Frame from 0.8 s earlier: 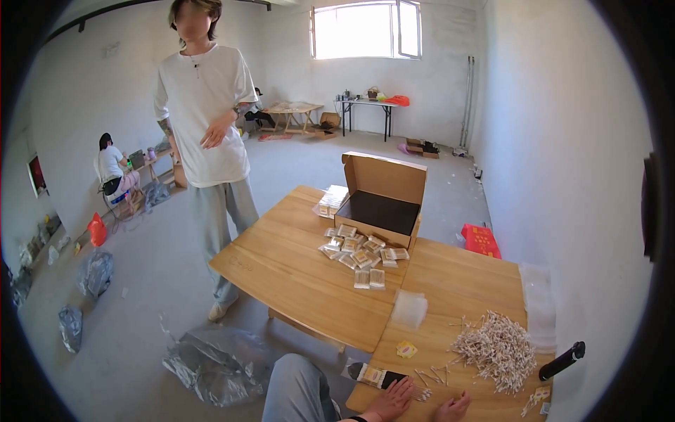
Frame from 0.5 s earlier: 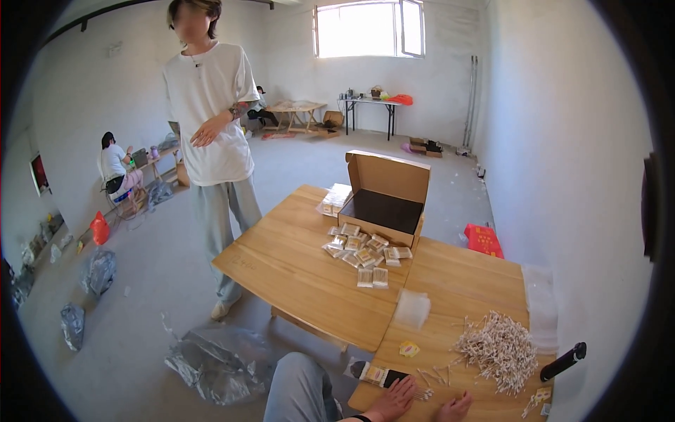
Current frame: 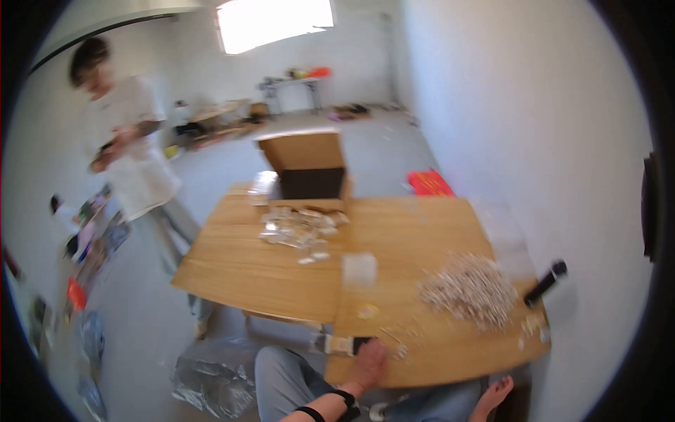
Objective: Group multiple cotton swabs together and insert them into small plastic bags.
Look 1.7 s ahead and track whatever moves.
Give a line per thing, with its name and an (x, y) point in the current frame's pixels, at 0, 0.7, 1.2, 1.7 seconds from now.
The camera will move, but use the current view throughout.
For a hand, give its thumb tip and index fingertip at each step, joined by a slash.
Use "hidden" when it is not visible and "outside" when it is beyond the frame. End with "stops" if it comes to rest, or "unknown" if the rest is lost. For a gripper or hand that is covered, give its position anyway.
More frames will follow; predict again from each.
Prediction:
left hand: (384, 360)/(385, 346) (361, 352)/(365, 337) (351, 348)/(356, 334) (353, 350)/(357, 335)
right hand: (496, 384)/(507, 376) outside outside outside

